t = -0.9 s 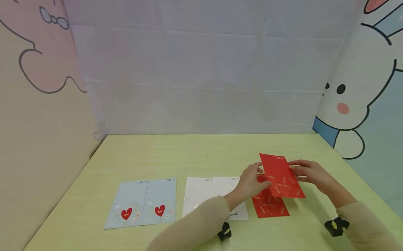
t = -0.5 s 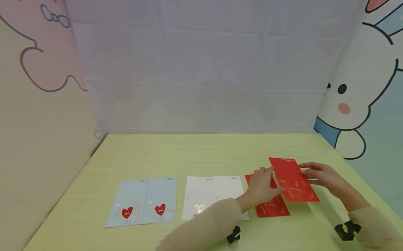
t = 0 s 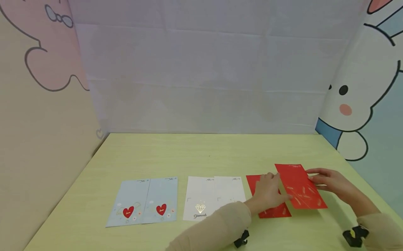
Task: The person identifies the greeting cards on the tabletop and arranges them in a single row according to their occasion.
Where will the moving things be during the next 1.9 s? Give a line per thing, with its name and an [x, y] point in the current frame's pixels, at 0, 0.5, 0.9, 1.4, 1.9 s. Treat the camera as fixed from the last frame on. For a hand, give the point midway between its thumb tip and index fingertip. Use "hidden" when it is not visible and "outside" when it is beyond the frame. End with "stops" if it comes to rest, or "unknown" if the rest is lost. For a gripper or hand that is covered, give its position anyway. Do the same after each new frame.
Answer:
left hand: [285, 187] [288, 196] [286, 200] [284, 202] unknown

